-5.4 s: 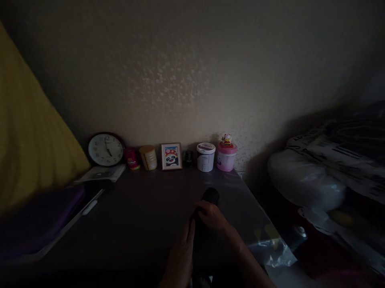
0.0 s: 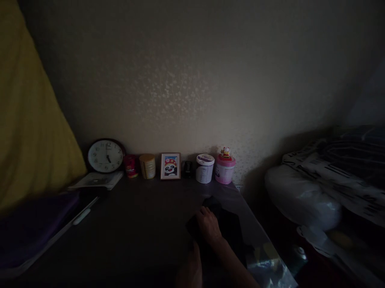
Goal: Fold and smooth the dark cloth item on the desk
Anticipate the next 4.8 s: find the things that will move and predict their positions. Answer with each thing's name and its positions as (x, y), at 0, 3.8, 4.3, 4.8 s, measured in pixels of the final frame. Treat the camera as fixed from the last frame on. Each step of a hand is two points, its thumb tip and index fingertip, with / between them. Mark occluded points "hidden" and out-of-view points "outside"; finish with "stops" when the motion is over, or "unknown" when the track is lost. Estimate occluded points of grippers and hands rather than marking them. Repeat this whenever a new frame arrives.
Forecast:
right hand: (198, 216)/(195, 216) (197, 232)/(193, 220) (193, 236)/(190, 239) (201, 229)/(194, 230)

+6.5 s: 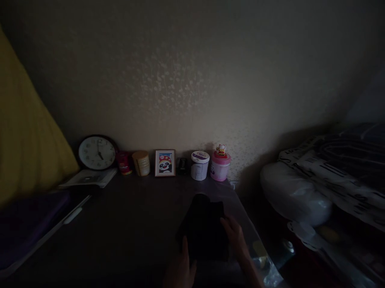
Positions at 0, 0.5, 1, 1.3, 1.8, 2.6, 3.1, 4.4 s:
left hand: (191, 259)/(185, 237) (193, 262)/(187, 250) (192, 262)/(186, 249) (195, 259)/(196, 236) (194, 248)/(195, 234) (188, 260)/(196, 233) (190, 261)/(194, 232) (184, 266)/(188, 230)
right hand: (222, 217)/(220, 214) (196, 207)/(197, 203) (192, 211)/(193, 206) (191, 213)/(188, 211) (196, 223)/(190, 221) (222, 210)/(220, 208) (223, 223)/(220, 222) (213, 204)/(211, 202)

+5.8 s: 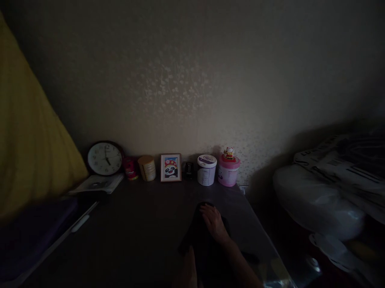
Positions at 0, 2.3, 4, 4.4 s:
black folding umbrella: (206, 238) (213, 242) (209, 240) (210, 238)
left hand: (190, 284)/(191, 249) (194, 278)/(191, 256) (198, 276)/(194, 246) unknown
right hand: (204, 214)/(199, 210) (237, 234)/(229, 233) (198, 221)/(195, 220) (198, 224)/(192, 226)

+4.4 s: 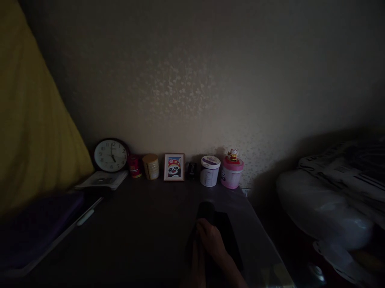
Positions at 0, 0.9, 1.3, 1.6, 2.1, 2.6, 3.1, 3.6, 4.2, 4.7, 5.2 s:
right hand: (201, 225)/(195, 227) (210, 205)/(208, 201) (236, 227)/(232, 226) (229, 233)/(227, 230) (212, 223)/(211, 216) (200, 225)/(200, 217) (196, 227)/(194, 233) (201, 231)/(196, 229) (203, 205)/(199, 203) (234, 228)/(229, 227) (222, 232)/(220, 226)

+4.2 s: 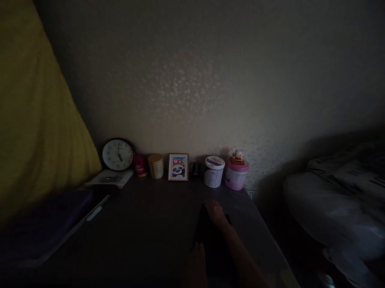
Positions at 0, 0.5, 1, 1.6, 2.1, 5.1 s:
left hand: (196, 268)/(201, 246) (200, 275)/(202, 246) (201, 272)/(202, 246) (211, 269)/(205, 251) (205, 270)/(207, 252) (193, 274)/(189, 246)
right hand: (207, 206)/(203, 204) (238, 230)/(233, 229) (226, 234)/(223, 228) (205, 225)/(204, 219) (197, 230)/(195, 229) unknown

